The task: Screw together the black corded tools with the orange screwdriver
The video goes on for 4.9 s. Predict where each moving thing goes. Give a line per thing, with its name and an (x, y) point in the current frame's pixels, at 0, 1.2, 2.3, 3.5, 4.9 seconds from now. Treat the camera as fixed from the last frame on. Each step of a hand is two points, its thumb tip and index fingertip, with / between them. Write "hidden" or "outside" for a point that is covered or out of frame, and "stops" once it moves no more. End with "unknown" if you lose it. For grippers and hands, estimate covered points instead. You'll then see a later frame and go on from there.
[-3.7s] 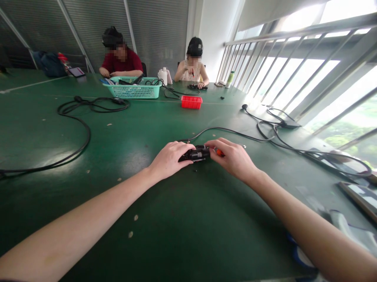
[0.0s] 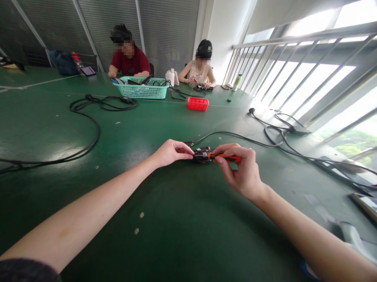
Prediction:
orange and black screwdriver: (223, 157) (222, 158) (234, 156) (233, 148) (224, 157)
right hand: (218, 161)/(226, 155) (214, 162)/(217, 154) (231, 153)/(235, 151) (231, 146)/(238, 141) (219, 161)/(228, 152)

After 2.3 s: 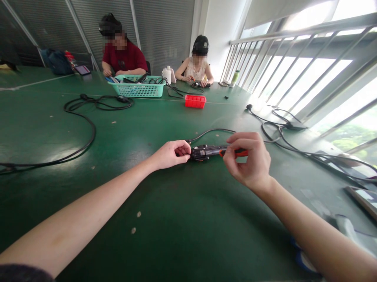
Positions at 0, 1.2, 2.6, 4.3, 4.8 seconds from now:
orange and black screwdriver: (230, 153) (228, 145) (220, 154) (226, 146) (236, 145)
right hand: (227, 150)/(230, 148) (227, 143)/(234, 138) (215, 159)/(223, 149) (224, 144)/(234, 135) (232, 137)/(238, 133)

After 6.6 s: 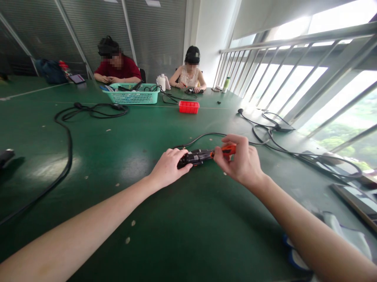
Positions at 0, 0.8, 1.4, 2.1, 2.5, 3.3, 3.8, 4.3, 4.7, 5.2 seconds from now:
orange and black screwdriver: (222, 151) (223, 146) (216, 157) (208, 158) (206, 157) (217, 151) (228, 144) (219, 149) (219, 152) (211, 156)
right hand: (216, 150)/(223, 140) (219, 145)/(227, 138) (209, 155)/(218, 151) (201, 161)/(206, 152) (204, 161)/(206, 154) (214, 152)/(217, 147) (223, 144)/(233, 137) (214, 151)/(218, 141) (214, 154)/(222, 145) (206, 159)/(211, 150)

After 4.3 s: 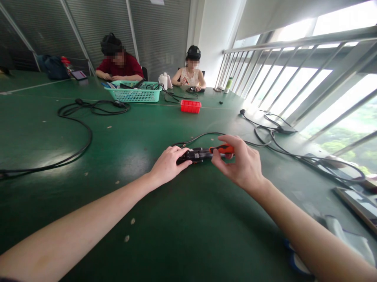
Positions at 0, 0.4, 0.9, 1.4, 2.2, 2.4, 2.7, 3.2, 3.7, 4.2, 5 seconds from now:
orange and black screwdriver: (220, 150) (221, 152) (212, 156) (214, 155) (225, 150) (222, 148) (228, 147) (223, 147) (212, 157) (219, 155) (223, 152)
right hand: (215, 152)/(220, 141) (216, 154)/(224, 146) (207, 159)/(212, 150) (206, 160)/(214, 147) (220, 148)/(226, 145) (217, 151)/(226, 139) (224, 145)/(232, 138) (219, 149)/(226, 141) (206, 158)/(213, 152) (214, 155)/(221, 151) (219, 149)/(226, 146)

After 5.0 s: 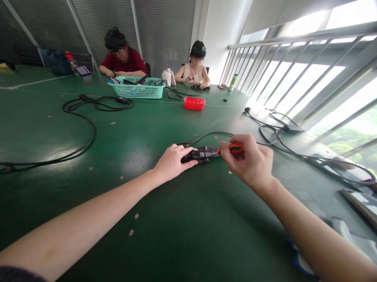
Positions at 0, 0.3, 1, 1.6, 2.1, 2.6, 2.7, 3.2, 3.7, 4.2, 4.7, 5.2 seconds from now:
orange and black screwdriver: (229, 150) (229, 147) (229, 145) (219, 154) (220, 155) (234, 153) (232, 152) (233, 148) (235, 143) (233, 142) (234, 147) (220, 156)
right hand: (224, 147)/(232, 143) (222, 147)/(233, 136) (222, 148)/(233, 135) (211, 156)/(221, 149) (217, 155)/(221, 151) (230, 149)/(233, 148) (229, 150)/(232, 149) (226, 145)/(235, 131) (229, 142)/(240, 134) (227, 143)/(238, 133) (228, 145)/(237, 139) (213, 157)/(220, 151)

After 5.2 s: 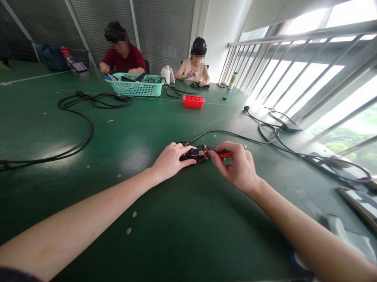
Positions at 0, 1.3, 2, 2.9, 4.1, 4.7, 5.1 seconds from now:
orange and black screwdriver: (218, 155) (232, 146) (230, 144) (226, 146) (214, 156) (216, 154) (230, 155)
right hand: (211, 156)/(218, 150) (228, 143)/(237, 137) (219, 145)/(232, 132) (221, 148)/(227, 138) (208, 159)/(212, 152) (211, 156)/(215, 148) (223, 150)/(231, 147)

